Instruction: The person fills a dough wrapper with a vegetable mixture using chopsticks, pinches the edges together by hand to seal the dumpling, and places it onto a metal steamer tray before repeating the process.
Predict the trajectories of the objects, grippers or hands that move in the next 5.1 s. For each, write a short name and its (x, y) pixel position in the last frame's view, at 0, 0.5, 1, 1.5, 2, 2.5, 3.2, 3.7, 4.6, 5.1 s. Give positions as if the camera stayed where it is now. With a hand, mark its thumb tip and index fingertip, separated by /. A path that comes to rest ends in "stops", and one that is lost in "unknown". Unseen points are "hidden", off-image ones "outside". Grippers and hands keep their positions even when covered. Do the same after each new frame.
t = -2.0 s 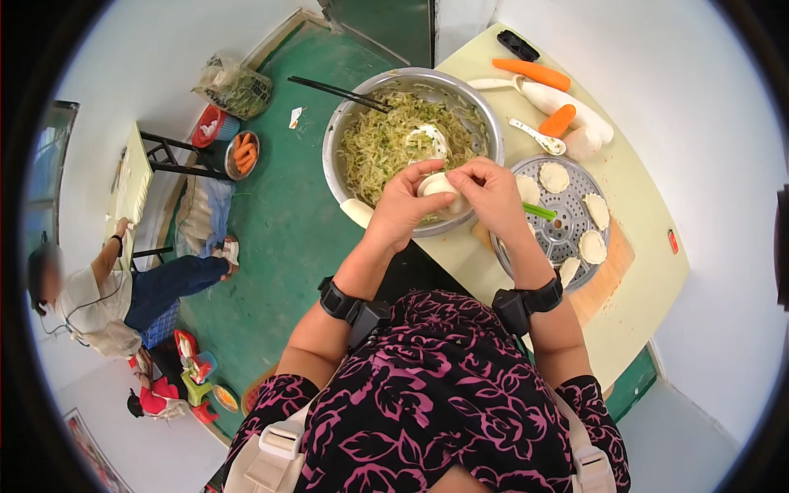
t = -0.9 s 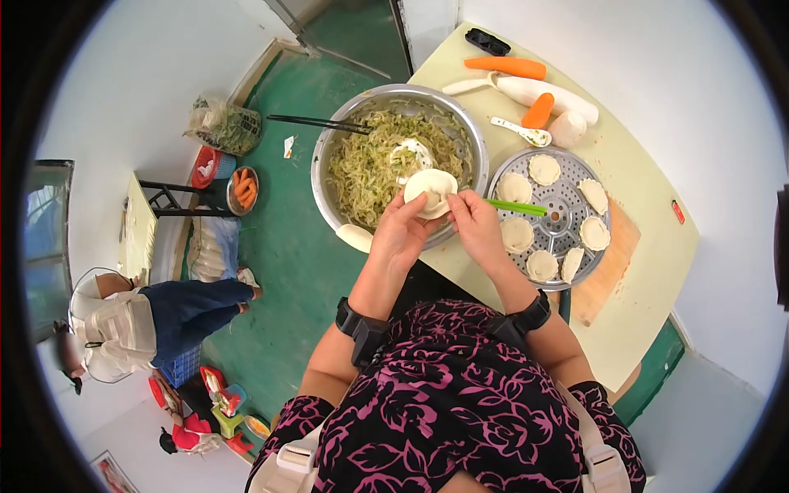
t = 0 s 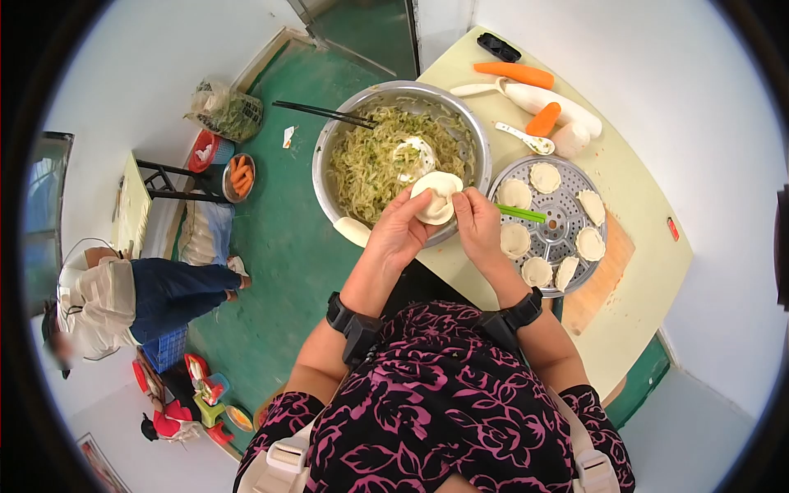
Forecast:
right hand: (455, 194)/(460, 207) (458, 200)/(457, 217) (464, 193)/(467, 207) (468, 205)/(463, 217) (463, 196)/(466, 211) (461, 207)/(466, 217) (467, 199)/(467, 212) stops

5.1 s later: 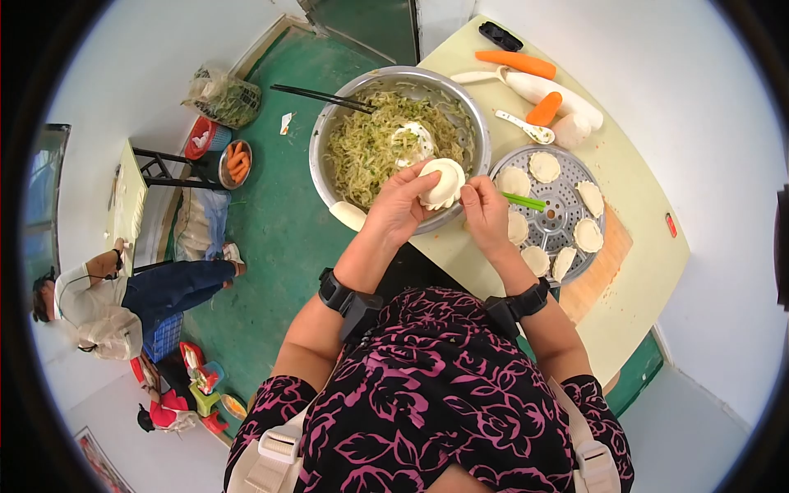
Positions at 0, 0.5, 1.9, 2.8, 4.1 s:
left hand: (436, 173)/(441, 161) (439, 174)/(436, 157) (441, 181)/(436, 162) (441, 182)/(439, 159) (447, 191)/(449, 156)
right hand: (463, 186)/(464, 194) (464, 187)/(464, 202) (461, 190)/(465, 205) (463, 192)/(467, 206) (476, 192)/(474, 208)

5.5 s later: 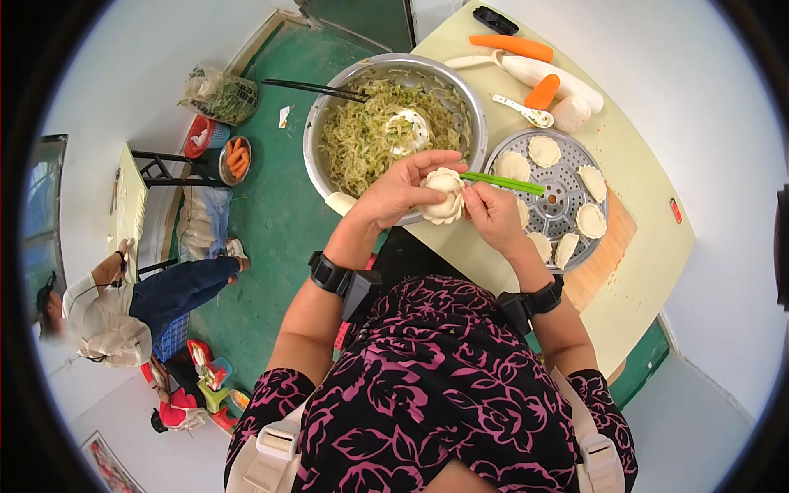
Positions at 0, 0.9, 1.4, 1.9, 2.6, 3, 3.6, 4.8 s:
round pleated dumpling: (441, 196) (490, 206) (561, 196) (548, 201) (547, 218) stops
left hand: (444, 199)/(458, 156) (491, 207)/(502, 168) (438, 167)/(444, 144) (427, 166)/(431, 148) (435, 169)/(441, 155) (436, 167)/(443, 157) (435, 178)/(441, 166) (376, 165)/(381, 156)
right hand: (465, 193)/(468, 207) (492, 214)/(484, 195) (562, 193)/(561, 194) (547, 201)/(547, 198) (561, 219)/(567, 207) (530, 245)/(558, 217) unknown

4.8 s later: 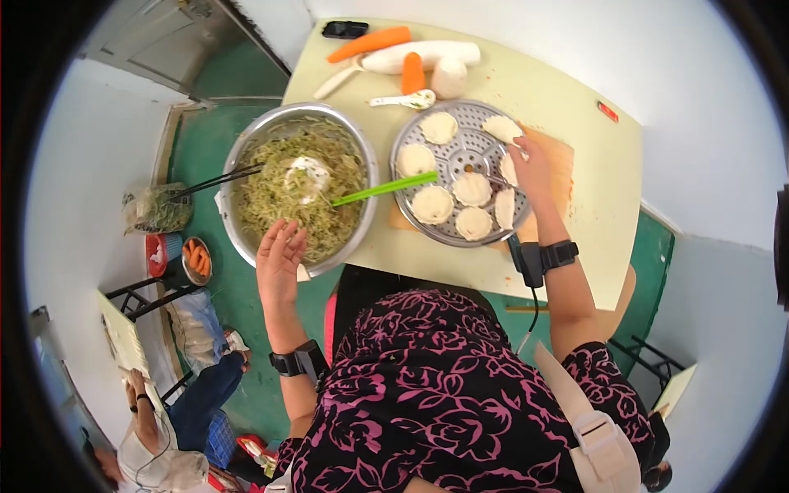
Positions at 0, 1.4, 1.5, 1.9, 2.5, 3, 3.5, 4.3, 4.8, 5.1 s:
flat round dough wrapper: (300, 272) (266, 277) (267, 278) (242, 314) (216, 288) (244, 267) (274, 269) (232, 287) stops
green chopsticks: (385, 187) (385, 187) (385, 187) (385, 187) (385, 187) (385, 187) (385, 187) (326, 186) (314, 199) (330, 185)
left hand: (279, 233)/(283, 220) (252, 272)/(274, 259) (256, 277)/(276, 263) (264, 298)/(266, 295) (233, 261)/(246, 241) (254, 248)/(260, 231) (271, 254)/(283, 239) (231, 277)/(238, 262) stops
right hand: (511, 146)/(515, 141) (285, 278)/(292, 259) (292, 275)/(290, 256) (274, 286)/(276, 281) (288, 279)/(275, 270) (288, 248)/(288, 244) (336, 252)/(344, 247) (317, 193)/(310, 183) (303, 205)/(301, 199) (332, 176)/(329, 176)

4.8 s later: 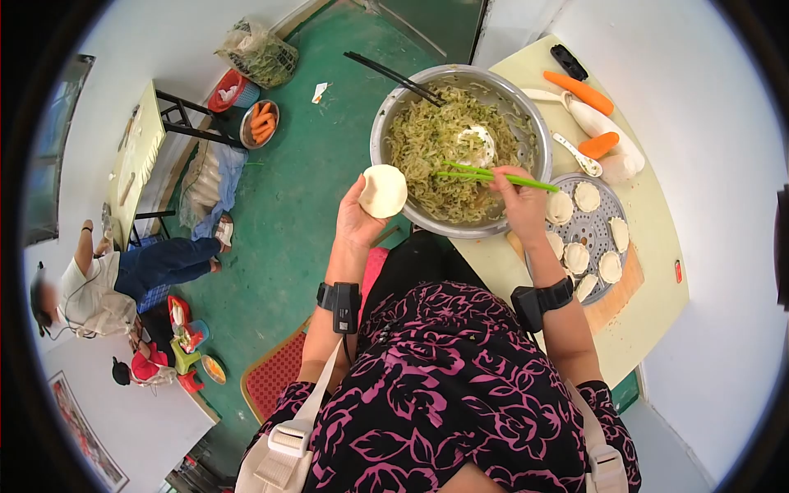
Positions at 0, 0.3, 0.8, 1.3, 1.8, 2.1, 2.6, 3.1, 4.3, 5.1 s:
flat round dough wrapper: (382, 191) (377, 186) (398, 174) (441, 161) (445, 174) (447, 178) (440, 177) (441, 186) (415, 186) (483, 225)
green chopsticks: (498, 176) (502, 173) (540, 161) (534, 191) (552, 197) (545, 201) (539, 216) (530, 227) (538, 213) (537, 215)
left hand: (361, 175)/(379, 169) (355, 173)/(373, 167) (375, 159)/(396, 153) (425, 144)/(440, 139) (441, 163)/(447, 153) (445, 168)/(450, 156) (436, 169)/(440, 157) (438, 178)/(440, 166) (408, 178)/(415, 167) (481, 218)/(492, 199)
right hand: (499, 176)/(497, 170) (520, 172)/(515, 168) (570, 171)/(563, 164) (552, 195)/(548, 185) (578, 208)/(576, 197) (574, 209)/(570, 201) (551, 228)/(551, 220) (538, 241)/(541, 235) (539, 214)/(540, 208) (507, 231)/(504, 214)

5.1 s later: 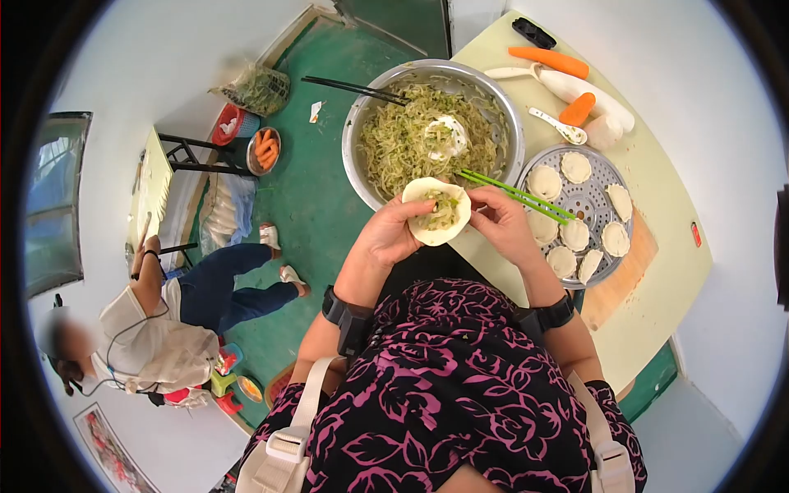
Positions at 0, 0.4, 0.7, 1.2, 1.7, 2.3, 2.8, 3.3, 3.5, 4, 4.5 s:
flat round dough wrapper: (436, 211) (363, 208) (373, 209) (366, 207) (353, 196) (349, 198) (357, 210) (375, 182) (361, 219) (362, 219) (353, 222)
green chopsticks: (515, 195) (515, 195) (515, 195) (510, 191) (483, 189) (483, 199) (507, 201) (483, 220) (481, 212) (503, 208) (452, 202)
left hand: (430, 203)/(443, 183) (358, 208)/(364, 188) (365, 203)/(375, 186) (357, 200)/(364, 185) (344, 191)/(354, 177) (341, 192)/(349, 178) (351, 208)/(356, 189) (366, 176)/(373, 163) (354, 214)/(360, 200) (355, 216)/(361, 201) (347, 220)/(352, 203)
right hand: (468, 214)/(462, 197) (502, 235)/(503, 217) (504, 217)/(515, 201) (527, 187)/(535, 177) (505, 190)/(519, 189) (485, 196)/(497, 192) (523, 209)/(523, 197) (489, 225)/(485, 214) (482, 216)/(479, 206) (503, 211)/(499, 201) (447, 206)/(438, 197)

